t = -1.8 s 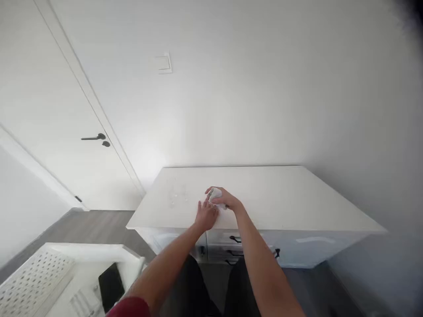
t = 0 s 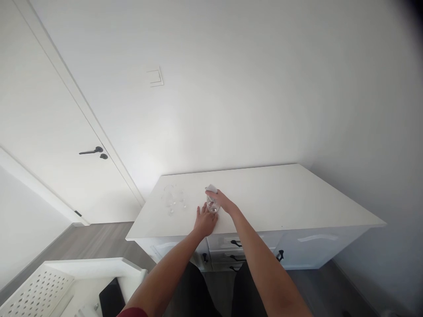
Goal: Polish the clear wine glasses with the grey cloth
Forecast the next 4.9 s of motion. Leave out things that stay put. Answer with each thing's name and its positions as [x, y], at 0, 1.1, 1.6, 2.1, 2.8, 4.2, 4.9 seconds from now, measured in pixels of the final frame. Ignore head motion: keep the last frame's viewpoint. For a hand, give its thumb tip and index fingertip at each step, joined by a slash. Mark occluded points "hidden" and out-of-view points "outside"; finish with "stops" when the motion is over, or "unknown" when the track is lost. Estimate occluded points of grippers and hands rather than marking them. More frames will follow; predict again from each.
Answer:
grey cloth: [211, 193] [215, 199] [200, 198] [218, 205] [232, 215] [245, 215] [214, 206]
right hand: [207, 190]/[208, 192] [196, 208]/[198, 209] [198, 205]/[202, 203] [217, 196]/[210, 203] [234, 212]/[236, 207] [256, 203]/[254, 206] [211, 209]/[213, 202]

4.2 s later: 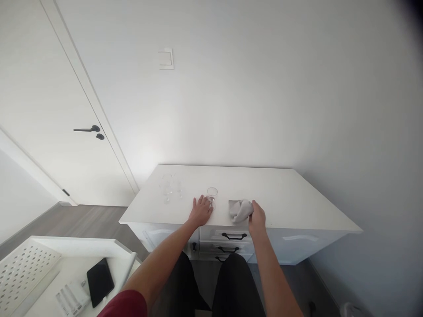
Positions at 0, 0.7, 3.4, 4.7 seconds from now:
grey cloth: [240, 210] [211, 200] [211, 232] hidden
clear wine glass: [211, 196] [213, 197] [210, 218] [201, 232]
left hand: [212, 207]/[212, 201] [210, 210]/[211, 201] [218, 209]/[215, 209] [204, 222]/[204, 222]
right hand: [252, 201]/[249, 204] [208, 202]/[210, 195] [208, 230]/[209, 225] unknown

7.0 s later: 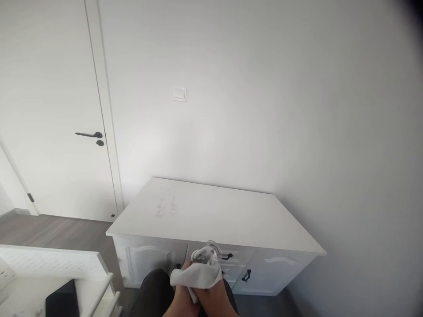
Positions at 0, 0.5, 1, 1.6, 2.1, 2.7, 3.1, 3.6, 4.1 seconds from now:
grey cloth: hidden [201, 274] [190, 293] hidden hidden [225, 220] [228, 240] [230, 299] [225, 277]
clear wine glass: hidden [208, 256] hidden hidden hidden [232, 206] stops
clear wine glass: [159, 209] [159, 209] [159, 209] [159, 209] [159, 209] [159, 209] [159, 206] [167, 207] [198, 215]

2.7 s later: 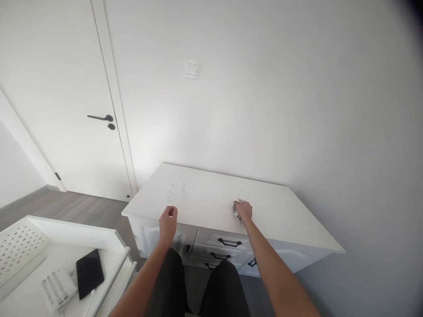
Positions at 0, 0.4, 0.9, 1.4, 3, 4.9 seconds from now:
grey cloth: [236, 210] [239, 231] [240, 287] [235, 266] [221, 197] [221, 193]
clear wine glass: [171, 191] [170, 192] [178, 193] [210, 203] [208, 203] hidden
left hand: [177, 209]/[177, 211] [176, 194]/[166, 192] [179, 198]/[178, 198] [211, 211]/[208, 208] [211, 214]/[216, 203] unknown
right hand: [236, 202]/[238, 205] [239, 220]/[240, 223] [248, 266]/[244, 277] [246, 255]/[236, 263] [210, 211]/[203, 199] [210, 207]/[205, 198]

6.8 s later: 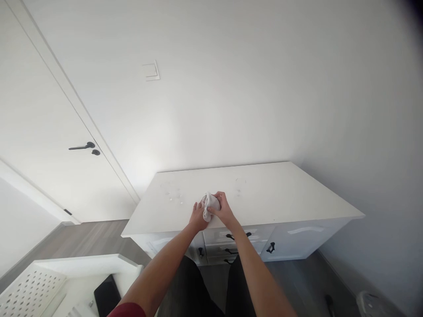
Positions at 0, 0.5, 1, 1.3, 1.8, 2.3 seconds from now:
grey cloth: [210, 205] [206, 203] [201, 202] [204, 202] [206, 205] [205, 201]
right hand: [208, 207]/[212, 196] [199, 207]/[204, 198] [199, 205]/[202, 204] [201, 208]/[202, 201] [206, 211]/[212, 197] [199, 207]/[202, 197]

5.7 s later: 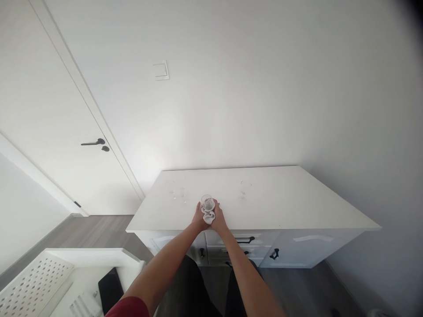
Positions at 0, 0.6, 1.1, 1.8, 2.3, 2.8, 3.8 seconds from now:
grey cloth: [209, 213] [210, 212] [211, 216] [209, 220] [225, 209] [219, 219] [220, 215]
left hand: [215, 217]/[217, 203] [206, 192]/[212, 195] [208, 191]/[209, 195] [211, 195]/[211, 198] [199, 197]/[201, 201] [203, 200]/[203, 201] [195, 200]/[197, 202]
right hand: [207, 211]/[208, 200] [209, 202]/[209, 206] [206, 207]/[204, 212] [205, 217]/[207, 216] [221, 204]/[222, 202] [214, 207]/[214, 210] [217, 205]/[215, 209]

